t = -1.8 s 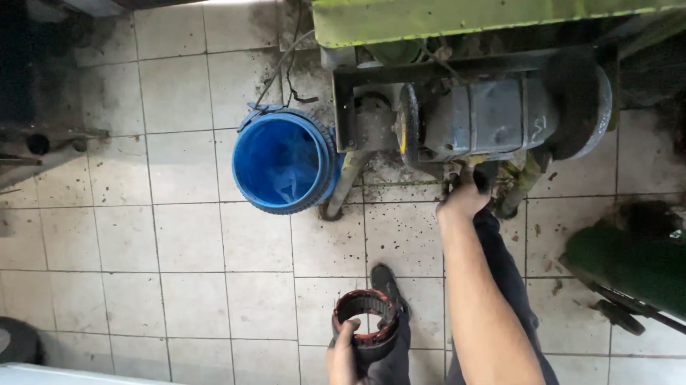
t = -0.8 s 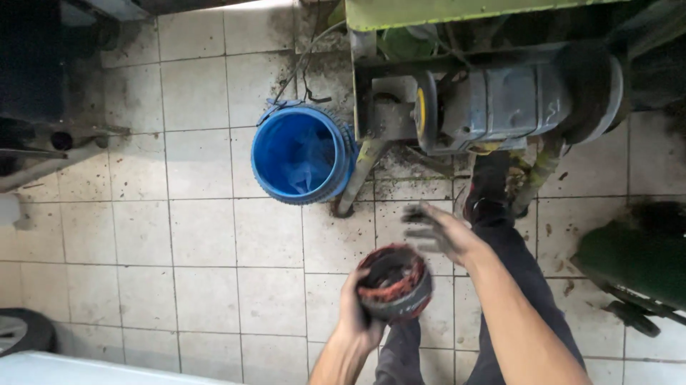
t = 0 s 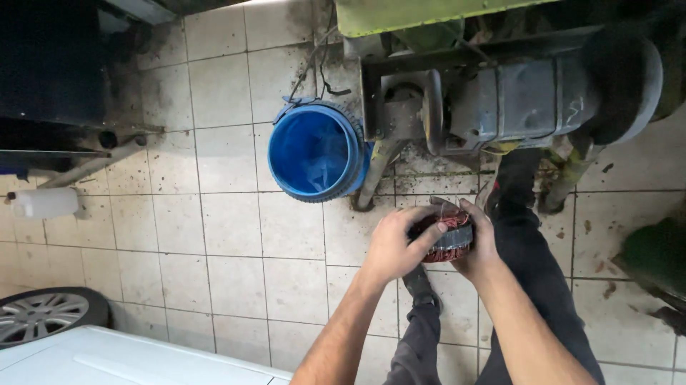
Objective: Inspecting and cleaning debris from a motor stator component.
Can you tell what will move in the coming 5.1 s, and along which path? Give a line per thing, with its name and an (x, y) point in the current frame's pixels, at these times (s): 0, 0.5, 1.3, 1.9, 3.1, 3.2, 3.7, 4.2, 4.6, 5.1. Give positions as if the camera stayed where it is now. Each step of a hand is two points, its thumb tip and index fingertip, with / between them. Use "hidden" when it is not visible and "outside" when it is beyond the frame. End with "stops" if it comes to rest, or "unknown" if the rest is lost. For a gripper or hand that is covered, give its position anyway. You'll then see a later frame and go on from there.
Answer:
motor stator ring with copper windings: (442, 236) (445, 221) (430, 197) (422, 185) (421, 186) (422, 188) (426, 196) (432, 198) (436, 186) (434, 181)
left hand: (444, 229)/(438, 213) (439, 195)/(433, 191) (430, 164)/(424, 157) (424, 151)/(416, 148) (422, 152)/(413, 151) (423, 154)/(414, 152) (425, 165)/(420, 159) (433, 173)/(427, 169) (436, 160)/(432, 152) (428, 156)/(422, 148)
right hand: (468, 204)/(440, 206) (466, 198)/(437, 203) (449, 189)/(429, 184) (441, 180)/(422, 175) (440, 181)/(420, 175) (442, 184)/(421, 177) (445, 186)/(430, 184) (451, 177)/(431, 182) (454, 166)/(415, 167) (453, 164)/(418, 164)

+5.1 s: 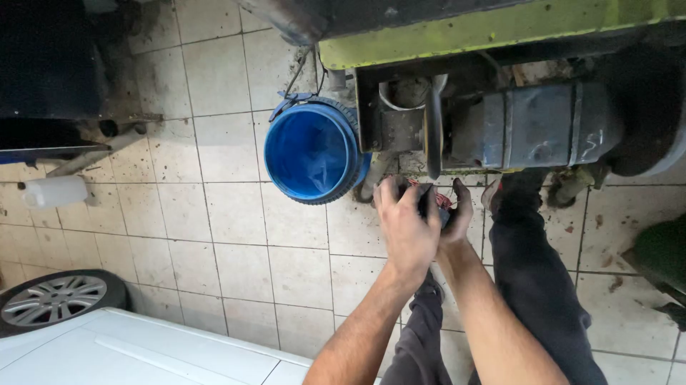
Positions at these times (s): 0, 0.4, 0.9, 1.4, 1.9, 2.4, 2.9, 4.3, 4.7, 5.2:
motor stator ring with copper windings: (437, 211) (436, 208) (429, 226) (437, 216) (439, 213) (438, 207) (438, 209) (469, 230) (476, 222) (488, 214)
left hand: (428, 198)/(423, 187) (430, 197)/(420, 190) (428, 211)/(425, 200) (427, 205)/(423, 192) (427, 199)/(415, 192) (428, 197)/(415, 188) (425, 196)/(413, 190) (428, 204)/(433, 199) (431, 203)/(438, 196) (440, 186)/(449, 185)
right hand: (460, 185)/(422, 182) (451, 192)/(416, 187) (444, 200)/(420, 201) (448, 193)/(426, 194) (448, 192)/(427, 193) (450, 190)/(428, 189) (452, 189)/(431, 190) (494, 223)/(514, 214) (455, 255)/(518, 203) (460, 248)/(527, 209)

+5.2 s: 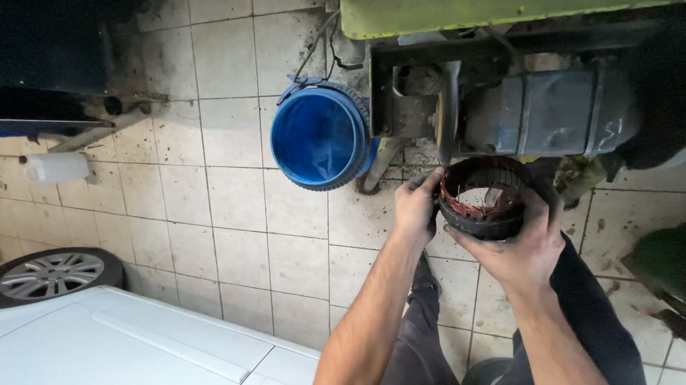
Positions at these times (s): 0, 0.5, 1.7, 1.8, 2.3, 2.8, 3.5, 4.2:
motor stator ring with copper windings: (485, 198) (488, 198) (492, 202) (493, 203) (491, 205) (465, 211) (444, 211) (442, 219)
left hand: (438, 170)/(447, 170) (440, 169)/(448, 170) (447, 174)/(454, 173) (448, 175)/(454, 174) (448, 178)/(453, 174) (446, 185)/(442, 180) (433, 172)/(430, 170) (432, 191)/(424, 184)
right hand: (455, 229)/(523, 191) (456, 229)/(530, 192) (458, 234)/(533, 197) (460, 234)/(535, 197) (461, 236)/(532, 199) (480, 232)/(490, 195) (465, 206)/(436, 178) (480, 214)/(450, 193)

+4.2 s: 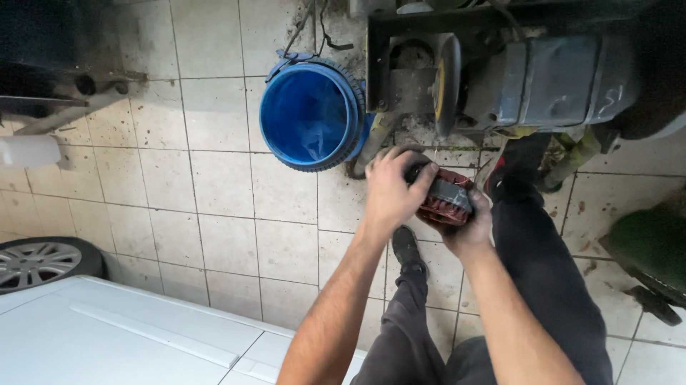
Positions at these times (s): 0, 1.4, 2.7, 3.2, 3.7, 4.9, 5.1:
motor stator ring with copper windings: (442, 197) (479, 186) (479, 182) (480, 185) (464, 190) (436, 210) (449, 224)
left hand: (434, 167)/(426, 161) (439, 155)/(443, 158) (443, 152)/(445, 155) (447, 156)/(447, 158) (456, 157)/(445, 158) (446, 234)/(420, 196) (465, 245)/(435, 207)
right hand: (480, 192)/(448, 173) (482, 183)/(509, 159) (492, 179)/(513, 156) (496, 183)/(513, 162) (493, 183)/(459, 168) (467, 188)/(430, 189) (462, 196)/(438, 208)

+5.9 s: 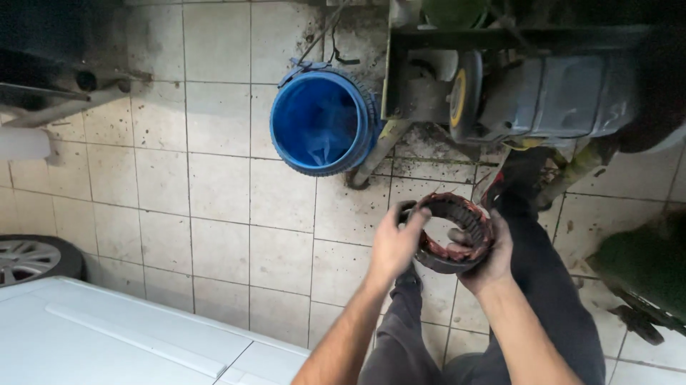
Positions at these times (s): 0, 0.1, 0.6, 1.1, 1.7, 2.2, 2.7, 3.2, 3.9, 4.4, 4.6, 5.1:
motor stator ring with copper windings: (450, 232) (452, 232) (451, 194) (449, 185) (450, 184) (449, 184) (453, 194) (471, 189) (484, 181) stops
left hand: (425, 212)/(415, 202) (431, 200)/(428, 198) (446, 165)/(447, 154) (431, 164)/(444, 147) (434, 160)/(443, 145) (432, 162)/(442, 145) (443, 157)/(439, 156) (451, 146)/(446, 152) (459, 149)/(451, 151) (460, 149)/(440, 159) stops
right hand: (493, 212)/(460, 209) (502, 208)/(470, 209) (510, 189)/(474, 176) (506, 178)/(471, 173) (507, 176)/(474, 170) (503, 177)/(470, 174) (507, 185)/(474, 185) (516, 180)/(505, 169) (533, 168)/(522, 152) (532, 167)/(522, 152) (529, 166)/(521, 156) (531, 173)/(525, 155)

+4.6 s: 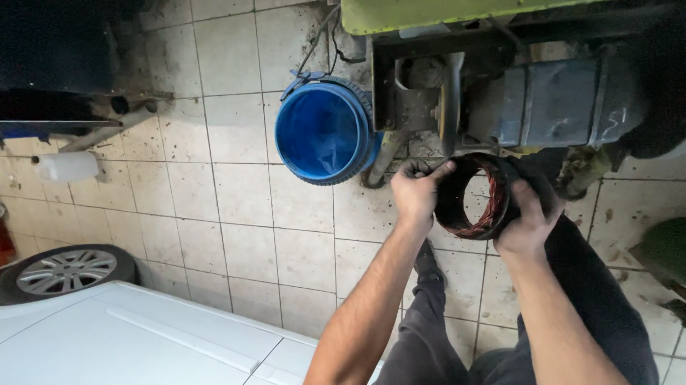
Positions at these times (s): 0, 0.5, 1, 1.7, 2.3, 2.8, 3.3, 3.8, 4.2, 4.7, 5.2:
motor stator ring with copper windings: (476, 197) (477, 197) (478, 199) (465, 215) (433, 191) (425, 183) (422, 184) (423, 184) (421, 190) (423, 201) (422, 213)
left hand: (451, 163)/(430, 174) (453, 163)/(430, 177) (454, 164)/(431, 180) (431, 215)/(436, 199) (406, 167)/(410, 171) (397, 156)/(406, 159) (394, 155)/(404, 158) (394, 157)/(404, 160) (391, 163)/(401, 166) (393, 187)/(394, 177) (390, 202)/(392, 190)
right hand: (520, 183)/(514, 172) (523, 190)/(519, 169) (522, 193)/(517, 170) (519, 206)/(521, 187) (478, 173)/(461, 162) (473, 166)/(457, 158) (471, 164)/(453, 160) (472, 166)/(455, 160) (469, 167)/(452, 162) (472, 176)/(451, 167) (463, 185)/(450, 174)

